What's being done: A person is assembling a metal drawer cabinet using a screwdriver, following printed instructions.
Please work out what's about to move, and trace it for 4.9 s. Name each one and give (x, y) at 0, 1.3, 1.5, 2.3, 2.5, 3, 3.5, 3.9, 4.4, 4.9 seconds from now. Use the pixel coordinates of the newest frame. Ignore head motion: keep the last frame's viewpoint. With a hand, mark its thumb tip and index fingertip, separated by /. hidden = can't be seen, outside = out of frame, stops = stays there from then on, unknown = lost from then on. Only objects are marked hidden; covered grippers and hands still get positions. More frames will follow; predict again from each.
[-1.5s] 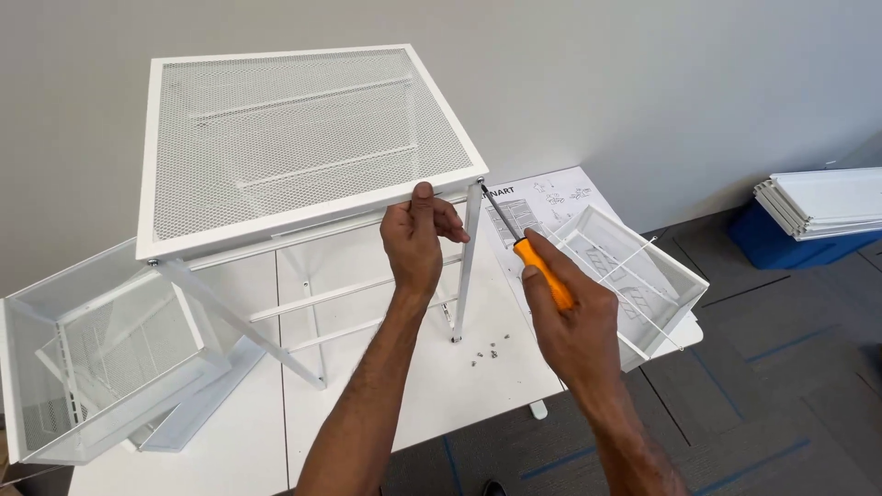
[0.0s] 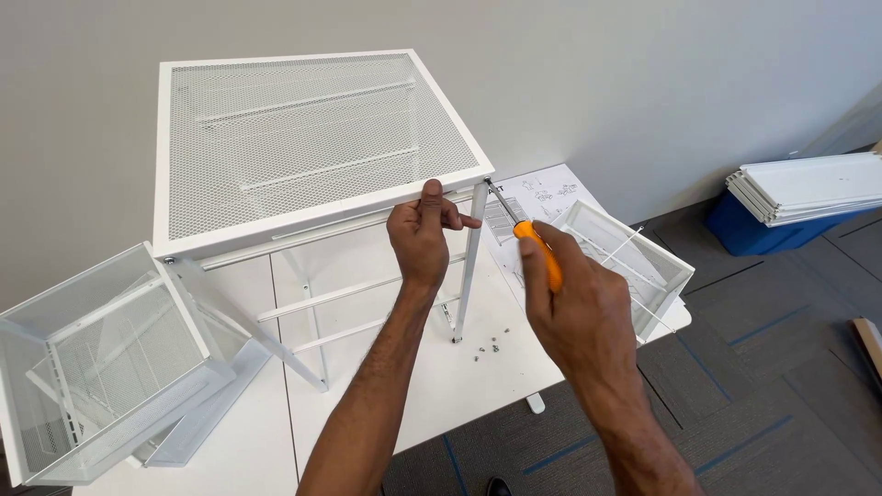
right hand: (515, 254)/(532, 223) (548, 240)/(547, 219) (532, 264)/(530, 223) (536, 260)/(538, 225) (540, 240)/(537, 226) (548, 240)/(546, 220) (536, 248)/(543, 216) (547, 245)/(542, 220) (545, 246)/(546, 218) (541, 254)/(548, 215)

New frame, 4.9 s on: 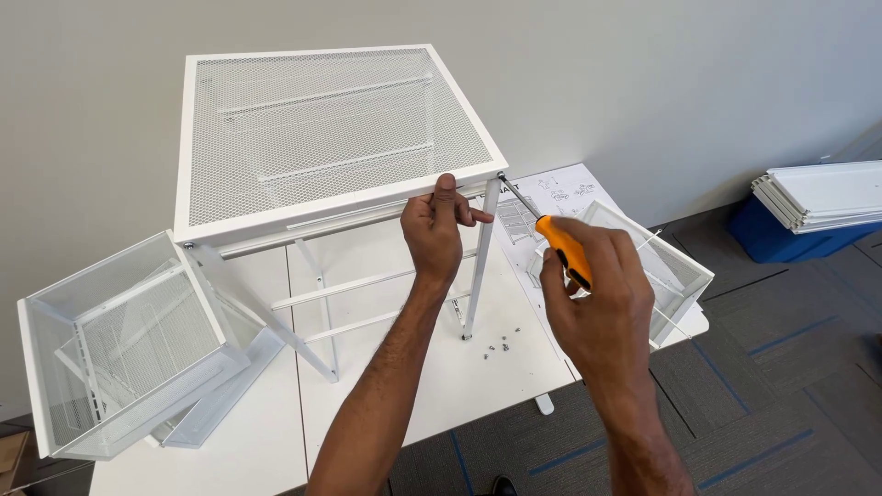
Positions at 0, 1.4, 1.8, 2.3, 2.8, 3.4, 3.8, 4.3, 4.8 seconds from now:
right hand: (554, 251)/(563, 212) (556, 247)/(556, 223) (537, 252)/(549, 231) (562, 242)/(567, 225) (550, 255)/(564, 223) (549, 255)/(562, 224) (529, 259)/(554, 229) (544, 253)/(548, 230) (543, 262)/(556, 230)

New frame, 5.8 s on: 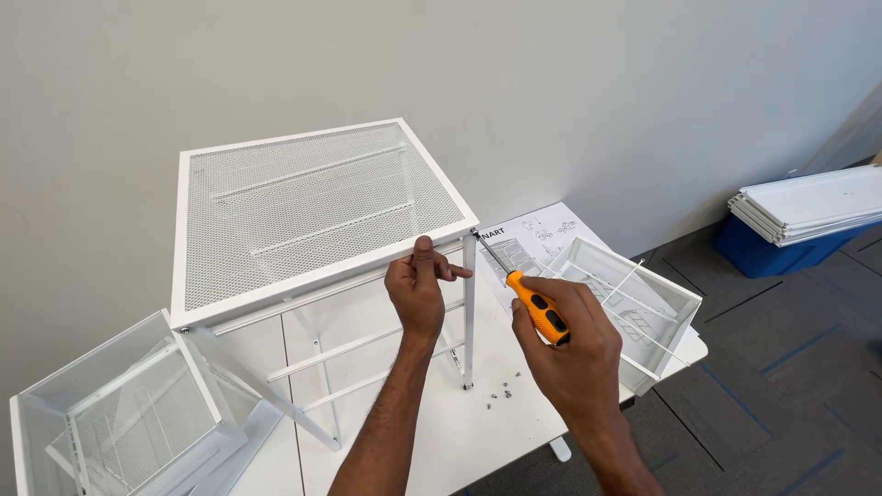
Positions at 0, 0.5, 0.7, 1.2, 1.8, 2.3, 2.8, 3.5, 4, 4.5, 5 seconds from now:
orange-handled screwdriver: (521, 287) (521, 284) (521, 286) (518, 283) (515, 284) (518, 282) (519, 283) (517, 280) (555, 296) (528, 312) (452, 435)
small metal screw: (475, 234) (475, 233) (475, 233) (476, 232) (476, 233) (474, 230) (477, 230) (476, 230) (453, 422) (453, 422) hidden
left hand: (423, 238)/(446, 275) (423, 238)/(446, 277) (423, 238)/(446, 276) (424, 238)/(447, 275) (425, 238)/(446, 277) (425, 236)/(448, 275) (426, 239)/(442, 272) (431, 237)/(452, 252) (434, 232)/(454, 260) (422, 313)/(434, 307) outside
right hand: (521, 303)/(526, 284) (532, 313)/(511, 292) (517, 307)/(508, 293) (528, 307)/(517, 274) (521, 304)/(509, 281) (527, 300)/(514, 279) (513, 301)/(524, 276) (518, 291)/(515, 272) (556, 310)/(561, 295) (532, 326)/(524, 312) (457, 439)/(443, 437)

